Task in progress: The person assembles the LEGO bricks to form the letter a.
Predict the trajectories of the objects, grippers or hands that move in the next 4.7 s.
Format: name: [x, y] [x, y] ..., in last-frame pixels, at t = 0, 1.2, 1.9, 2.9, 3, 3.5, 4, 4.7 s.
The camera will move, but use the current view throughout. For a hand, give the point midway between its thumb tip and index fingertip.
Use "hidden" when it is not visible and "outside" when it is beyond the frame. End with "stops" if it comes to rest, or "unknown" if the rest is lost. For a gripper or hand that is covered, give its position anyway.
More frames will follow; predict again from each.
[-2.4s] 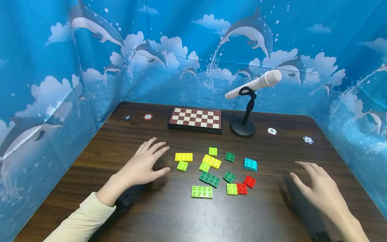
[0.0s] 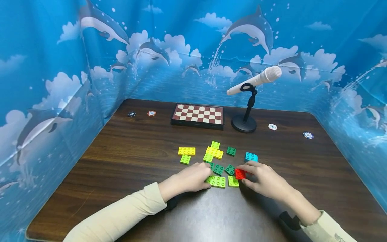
red square brick: [240, 174] [225, 182] [224, 184] [227, 183] stops
lime green square brick: [186, 159] [186, 159] [186, 159] [187, 160] [186, 160] [187, 166] [195, 171] [207, 179]
left hand: [206, 184] [206, 186] [205, 187] [186, 162] [183, 162] [182, 169] [194, 174] [208, 183]
right hand: [235, 176] [220, 184] stops

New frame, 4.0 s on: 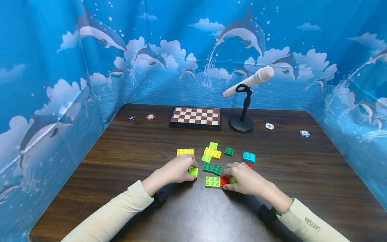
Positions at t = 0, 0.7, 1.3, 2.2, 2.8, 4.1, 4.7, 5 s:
lime green square brick: [193, 171] [205, 178] stops
left hand: [192, 174] [206, 182] stops
right hand: [218, 184] [218, 183] [218, 183] [218, 184] [230, 183] [232, 182] [235, 178] [243, 171]

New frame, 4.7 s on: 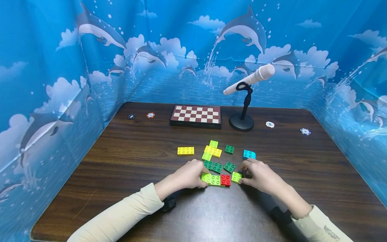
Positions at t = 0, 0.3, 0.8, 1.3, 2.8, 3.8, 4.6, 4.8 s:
red square brick: hidden [247, 166] [247, 170] [233, 174] [226, 178] [227, 177] hidden hidden
lime green square brick: [236, 177] [236, 177] [236, 177] [236, 177] [236, 177] [235, 168] [209, 175] [208, 176]
right hand: [235, 176] [244, 170] [243, 172] [229, 177] [225, 178] [232, 172] [205, 178] [204, 179]

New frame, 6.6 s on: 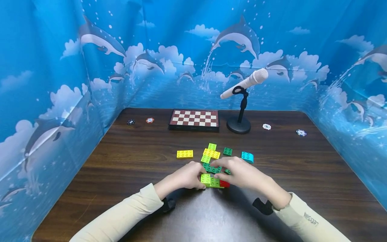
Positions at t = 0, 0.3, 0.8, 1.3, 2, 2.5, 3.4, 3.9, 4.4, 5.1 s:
dark green square brick: [227, 171] [227, 171] [228, 168] [228, 167] [222, 177] stops
lime green square brick: [212, 147] [212, 147] [212, 147] [212, 147] [212, 147] [212, 147] [212, 147] [212, 147] [214, 146] [220, 151]
right hand: [208, 173] [224, 167] [223, 171] [222, 170] [217, 180] [217, 181] [216, 166] [209, 143] [210, 147] [216, 153]

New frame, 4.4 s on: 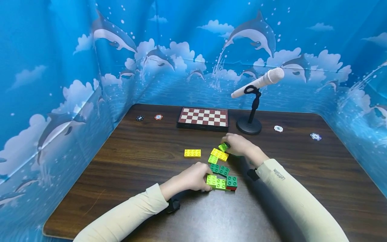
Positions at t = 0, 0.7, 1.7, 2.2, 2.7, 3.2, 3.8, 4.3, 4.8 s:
lime green square brick: [223, 147] [229, 152] [215, 177] stops
dark green square brick: [237, 152] [237, 152] [237, 152] [237, 152] [237, 152] [237, 152] [237, 157] [241, 166] [235, 178]
right hand: [219, 147] [225, 154] [210, 181] [211, 182] [214, 176] [236, 151] [233, 159] [236, 169] [232, 181]

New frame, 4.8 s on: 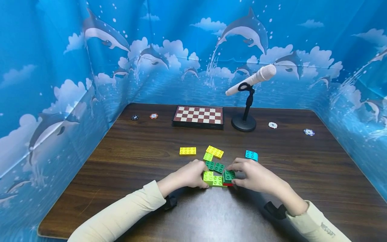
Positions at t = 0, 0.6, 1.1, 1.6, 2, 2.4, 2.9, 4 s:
dark green square brick: [219, 167] [219, 167] [219, 167] [219, 167] [220, 167] [230, 163] [211, 176] [210, 178]
right hand: [225, 178] [224, 177] [223, 180] [216, 166] [215, 169] [223, 165] [206, 178] [206, 175]

